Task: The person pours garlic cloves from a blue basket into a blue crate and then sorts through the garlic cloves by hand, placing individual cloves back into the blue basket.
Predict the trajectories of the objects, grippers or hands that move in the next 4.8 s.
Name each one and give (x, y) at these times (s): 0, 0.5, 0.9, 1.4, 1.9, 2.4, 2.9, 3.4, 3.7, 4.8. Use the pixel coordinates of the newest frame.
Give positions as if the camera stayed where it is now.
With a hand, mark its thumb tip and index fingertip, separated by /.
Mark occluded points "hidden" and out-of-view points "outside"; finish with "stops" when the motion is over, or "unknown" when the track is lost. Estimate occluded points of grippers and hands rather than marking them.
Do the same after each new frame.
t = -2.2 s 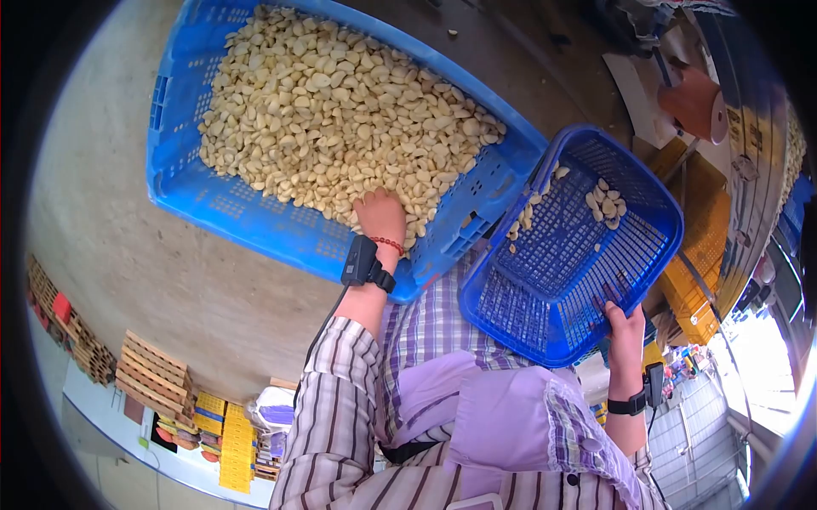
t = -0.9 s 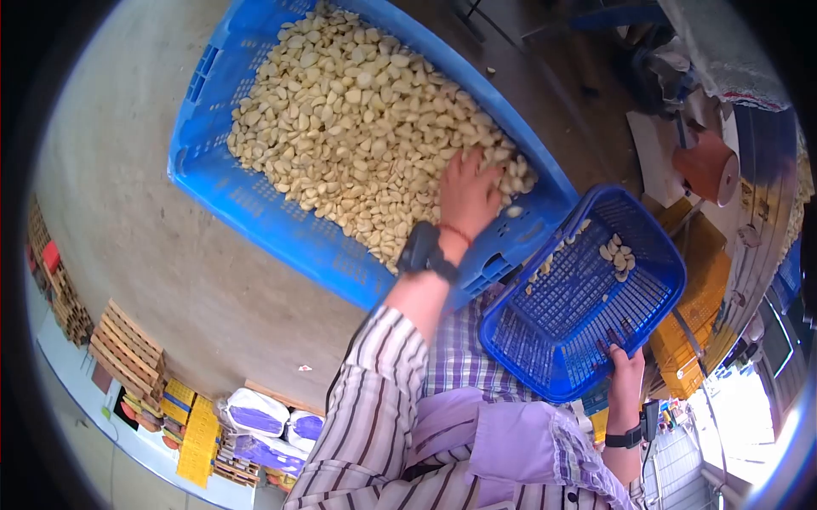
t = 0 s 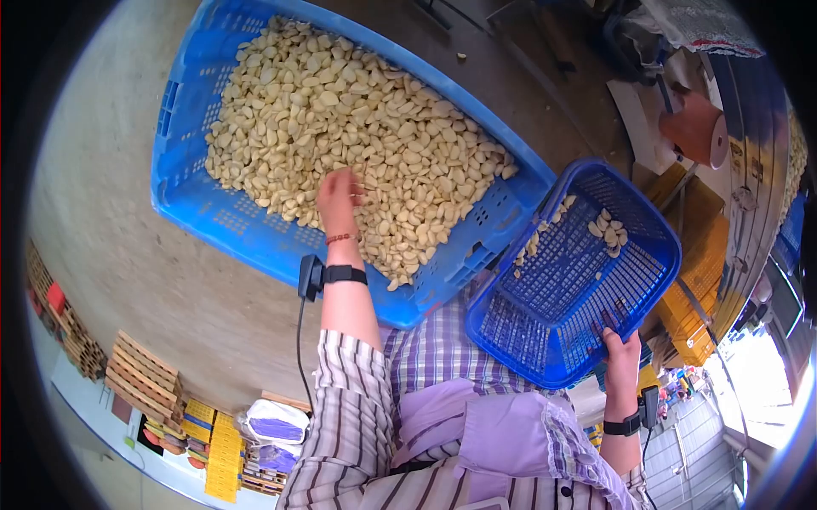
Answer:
left hand: (355, 172)/(354, 172) (410, 217)/(393, 222) (377, 203)/(361, 195) (380, 179)/(371, 179) (393, 200)/(378, 203) (545, 316)/(553, 292) (428, 165)/(416, 150) (377, 208)/(377, 207) (366, 170)/(354, 176) (405, 269)/(394, 273)

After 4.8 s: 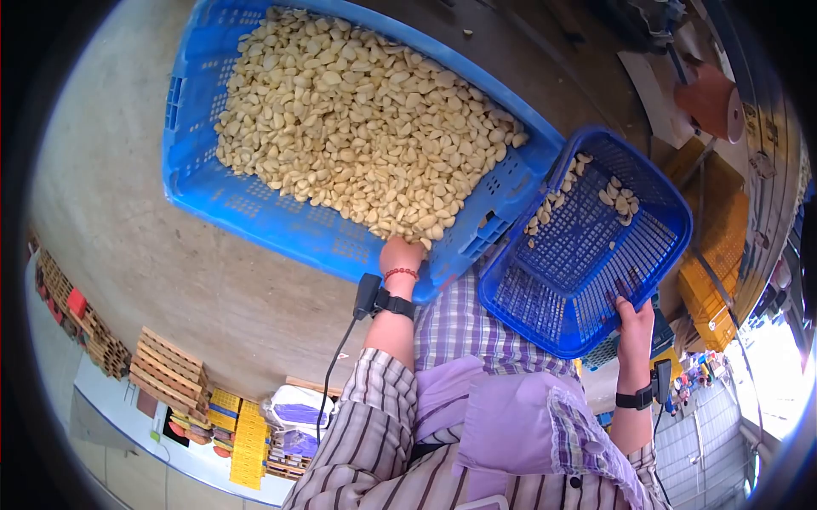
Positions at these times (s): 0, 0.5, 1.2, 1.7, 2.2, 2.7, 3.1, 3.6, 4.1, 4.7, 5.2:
left hand: (417, 243)/(407, 247) (413, 230)/(413, 240) (340, 140)/(332, 139) (453, 135)/(442, 114) (377, 160)/(372, 153) (398, 118)/(383, 121) (458, 137)/(446, 130) (433, 112)/(435, 105) (428, 107)/(430, 105) (429, 123)/(426, 124) (465, 111)/(457, 123)

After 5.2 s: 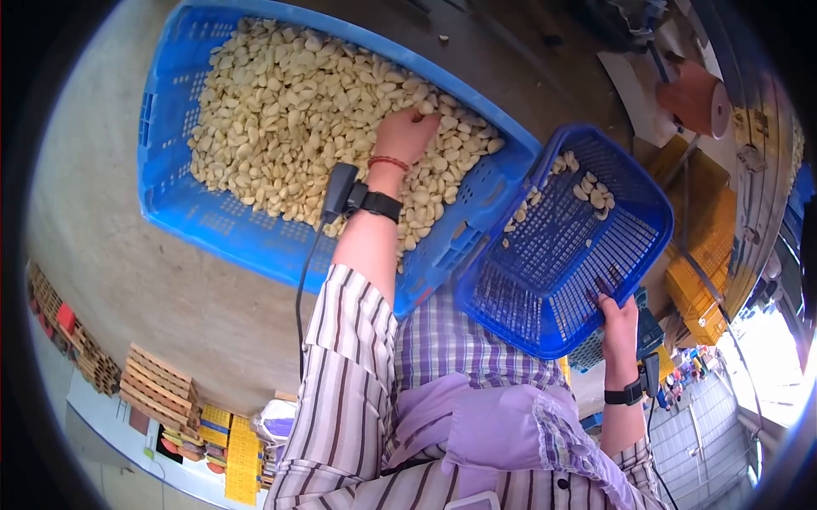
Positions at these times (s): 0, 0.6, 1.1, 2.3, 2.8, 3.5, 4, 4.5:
small dark blue plastic basket: (566, 242) (565, 241) (565, 242) (597, 220) (603, 202) (605, 200) stops
left hand: (433, 117)/(425, 129) (420, 179)/(409, 179) (408, 171)/(405, 172) (376, 157)/(345, 149) (303, 177)/(303, 174) (300, 177)/(308, 170) (370, 155)/(364, 156) (344, 122)/(337, 128)
right hand: (604, 297)/(606, 277) (604, 296)/(606, 275) (605, 295)/(608, 274) (650, 276)/(651, 252) (658, 250)/(658, 230) (659, 247)/(657, 230) stops

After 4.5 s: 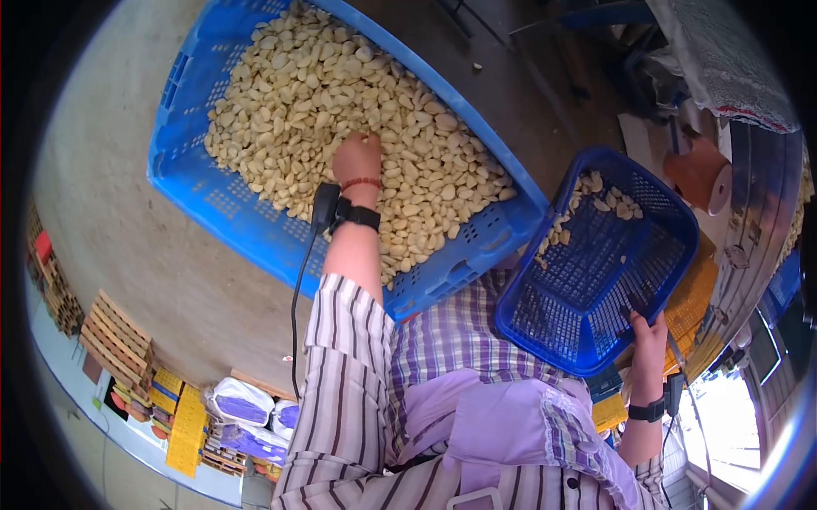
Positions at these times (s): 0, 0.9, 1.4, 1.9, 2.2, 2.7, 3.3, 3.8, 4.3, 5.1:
left hand: (372, 135)/(363, 138) (483, 196)/(466, 185) (366, 187)/(356, 185) (361, 188)/(354, 191) (446, 224)/(442, 222) (343, 218)/(336, 212) (346, 217)/(340, 220) (389, 240)/(379, 248) (560, 284)/(568, 251) (453, 262)/(453, 242)

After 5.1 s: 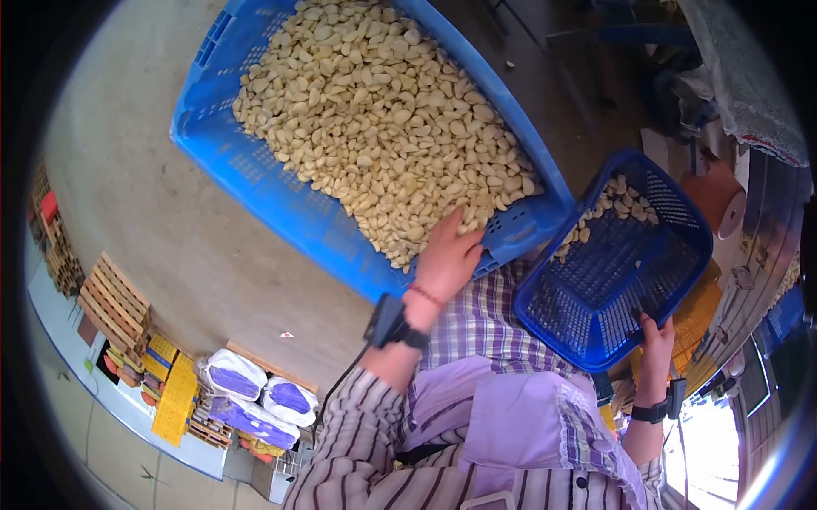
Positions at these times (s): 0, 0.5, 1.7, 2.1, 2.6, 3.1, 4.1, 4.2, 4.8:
left hand: (477, 250)/(479, 231) (347, 176)/(343, 177) (378, 175)/(373, 183) (383, 189)/(374, 194) (505, 233)/(498, 221) (409, 201)/(394, 192) (553, 205)/(543, 189) (596, 266)/(598, 237) (415, 89)/(403, 86)

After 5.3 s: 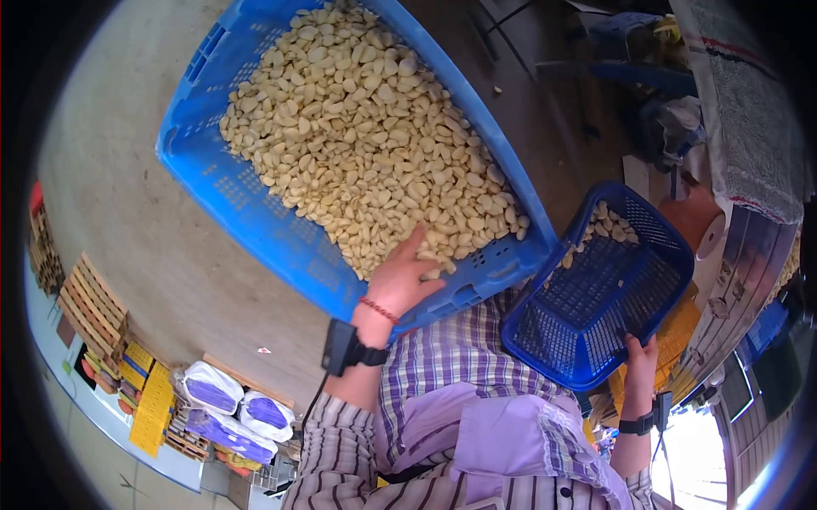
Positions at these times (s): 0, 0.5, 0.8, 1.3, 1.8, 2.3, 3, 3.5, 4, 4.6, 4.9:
left hand: (438, 277)/(432, 260) (415, 156)/(400, 152) (407, 168)/(392, 157) (396, 168)/(385, 165) (370, 188)/(365, 172) (458, 169)/(449, 151) (395, 135)/(372, 119) (385, 201)/(371, 188) (402, 201)/(389, 188) (359, 156)/(353, 157) (399, 169)/(393, 160)

